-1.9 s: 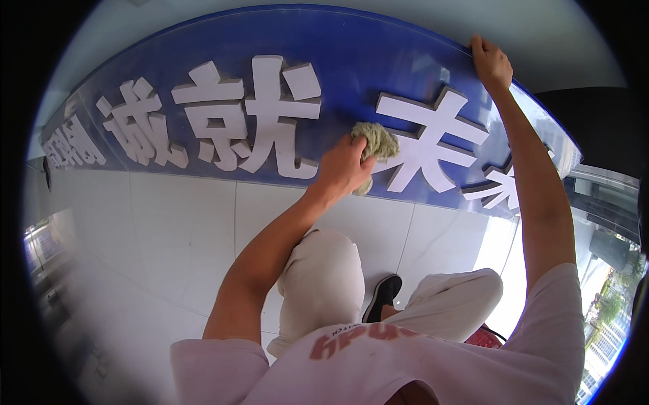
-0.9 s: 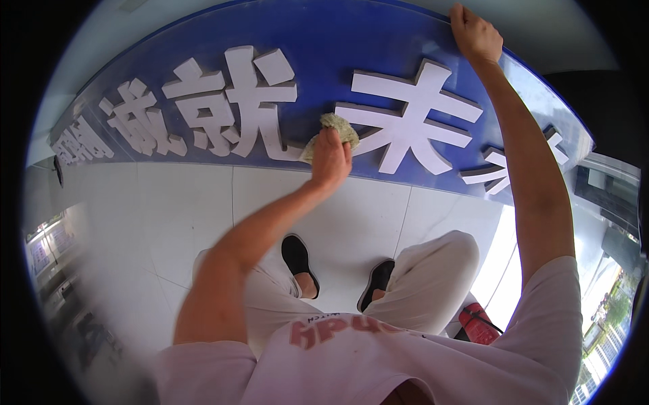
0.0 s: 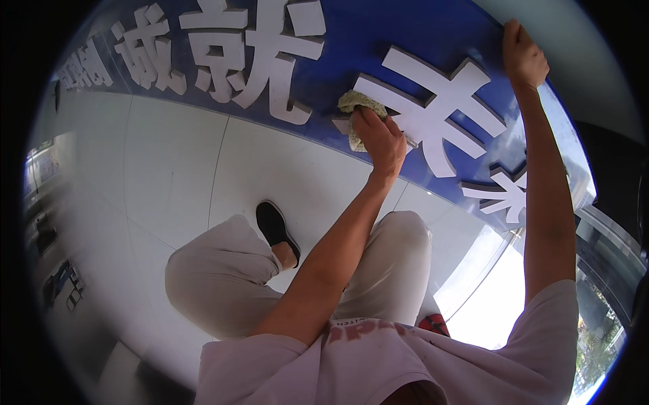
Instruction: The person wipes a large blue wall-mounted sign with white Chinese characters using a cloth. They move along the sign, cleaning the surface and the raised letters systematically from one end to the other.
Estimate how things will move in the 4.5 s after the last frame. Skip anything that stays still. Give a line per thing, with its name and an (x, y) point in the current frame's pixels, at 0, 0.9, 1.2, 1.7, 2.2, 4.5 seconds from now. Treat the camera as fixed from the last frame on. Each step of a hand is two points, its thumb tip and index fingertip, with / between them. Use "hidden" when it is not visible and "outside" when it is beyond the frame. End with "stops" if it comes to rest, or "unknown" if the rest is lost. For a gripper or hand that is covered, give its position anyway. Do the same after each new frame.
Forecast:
greenish cleaning cloth: (362, 113) (349, 77) (337, 127) (381, 139) (358, 143) (346, 160)
left hand: (385, 116)/(361, 103) (341, 81)/(338, 68) (335, 135)/(321, 123) (391, 137)/(394, 139) (355, 135)/(355, 133) (360, 178)/(361, 160)

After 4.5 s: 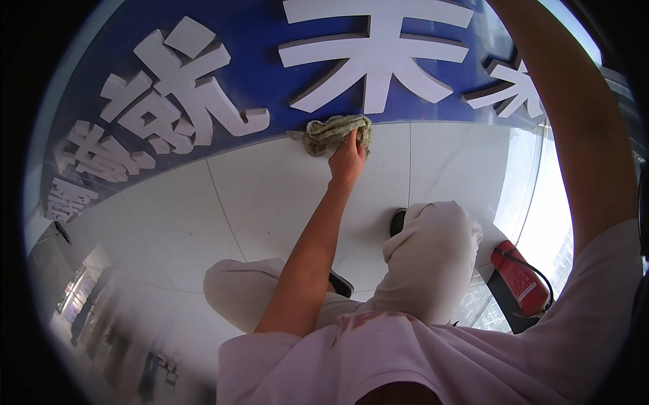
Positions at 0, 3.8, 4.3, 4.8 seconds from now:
greenish cleaning cloth: (336, 134) (325, 137) (363, 153) (451, 124)
left hand: (360, 143)/(351, 125) (327, 151)/(341, 134) (357, 148)/(358, 134) (378, 162)/(379, 148)

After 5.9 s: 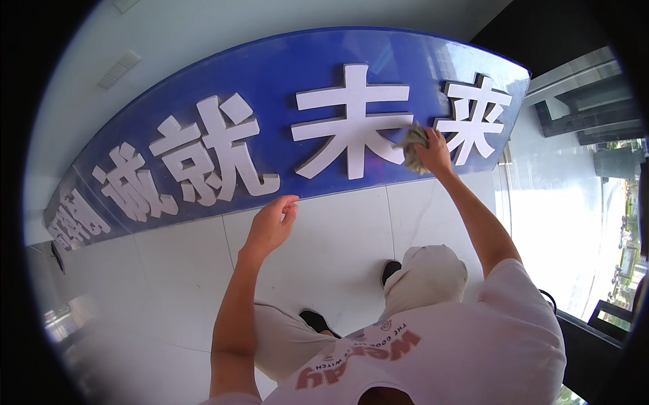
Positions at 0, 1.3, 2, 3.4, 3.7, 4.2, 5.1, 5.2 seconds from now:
greenish cleaning cloth: (416, 148) (384, 86) (223, 69) (249, 124) (254, 136) (271, 144) (305, 133) (285, 144)
left hand: (296, 207)/(295, 199) (306, 211)/(306, 201) (322, 204)/(321, 196) (253, 206)/(253, 194) (252, 206)/(250, 193) (261, 201)/(262, 191) (224, 221)/(221, 210) (228, 221)/(226, 210)
right hand: (413, 146)/(414, 128) (390, 91)/(387, 72) (222, 82)/(219, 55) (251, 136)/(243, 111) (241, 127)/(251, 107) (268, 126)/(262, 106) (307, 122)/(301, 104) (290, 127)/(286, 108)

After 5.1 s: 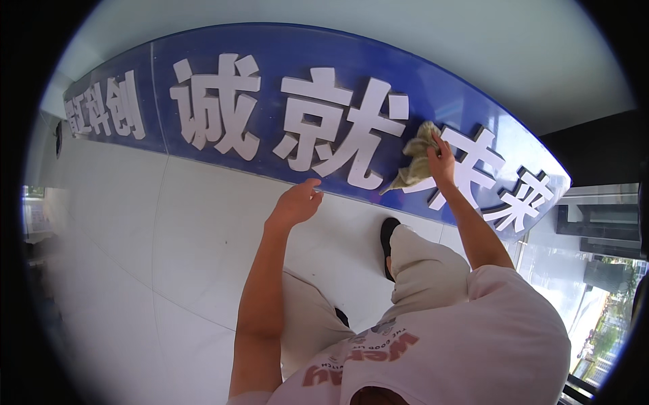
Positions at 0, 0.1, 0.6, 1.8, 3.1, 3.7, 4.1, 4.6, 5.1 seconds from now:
greenish cleaning cloth: (419, 155) (397, 154) (413, 135) (330, 99) (336, 69) (336, 96) (341, 128) (375, 143) (378, 147)
left hand: (320, 195)/(316, 183) (327, 197)/(322, 185) (323, 199)/(319, 188) (320, 194)/(317, 184) (308, 199)/(305, 188) (319, 200)/(316, 189) (320, 197)/(317, 186) (317, 195)/(315, 186) (333, 192)/(330, 183)
right hand: (425, 147)/(426, 131) (409, 143)/(412, 126) (417, 116)/(420, 103) (347, 110)/(348, 91) (342, 73)/(327, 55) (347, 93)/(344, 83) (363, 158)/(358, 148) (365, 162)/(374, 134) (367, 157)/(364, 133)

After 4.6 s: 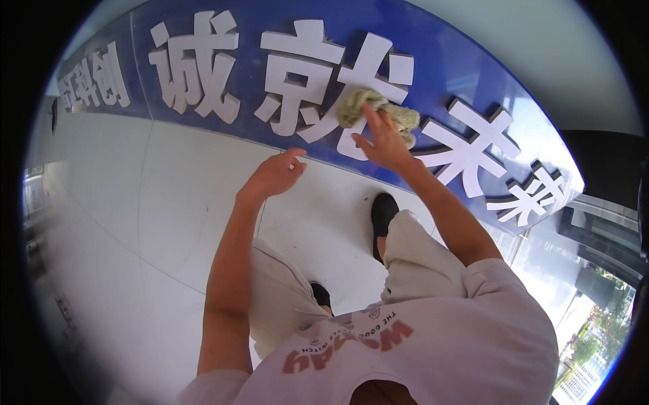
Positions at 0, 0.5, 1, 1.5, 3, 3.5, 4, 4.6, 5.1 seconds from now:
greenish cleaning cloth: (373, 110) (377, 115) (371, 117) (382, 141) (332, 171) (340, 141) (329, 148) (352, 156) (357, 147)
left hand: (302, 167)/(301, 155) (320, 164)/(318, 153) (323, 170)/(323, 158) (303, 176)/(302, 164) (321, 161)/(318, 159) (353, 150)/(340, 132) (336, 150)/(326, 143) (347, 147)/(344, 134) (357, 128)/(350, 120)
right hand: (360, 131)/(373, 100) (364, 126)/(361, 97) (374, 134)/(364, 105) (370, 149)/(369, 129) (378, 157)/(370, 140) (428, 0)/outside outside/(438, 10) (425, 2)/outside outside/(429, 6)

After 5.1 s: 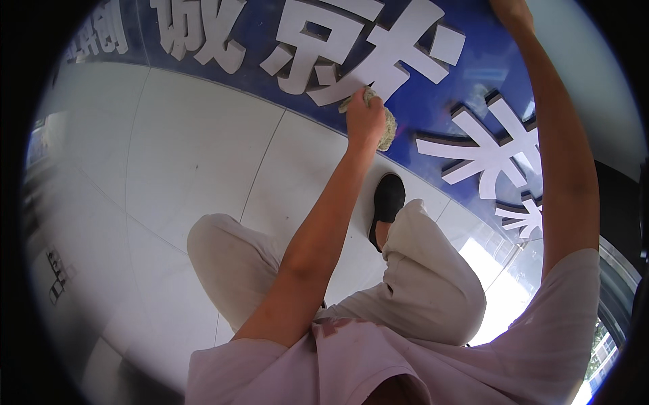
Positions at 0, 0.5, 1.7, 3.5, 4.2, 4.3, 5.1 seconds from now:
greenish cleaning cloth: (375, 119) (365, 62) (349, 75) (318, 108) (315, 107) (314, 109) (321, 115)
left hand: (380, 98)/(373, 87) (377, 64)/(371, 30) (374, 83)/(360, 45) (331, 112)/(319, 81) (318, 112)/(305, 80) (317, 113)/(304, 82) (308, 107)/(294, 104)

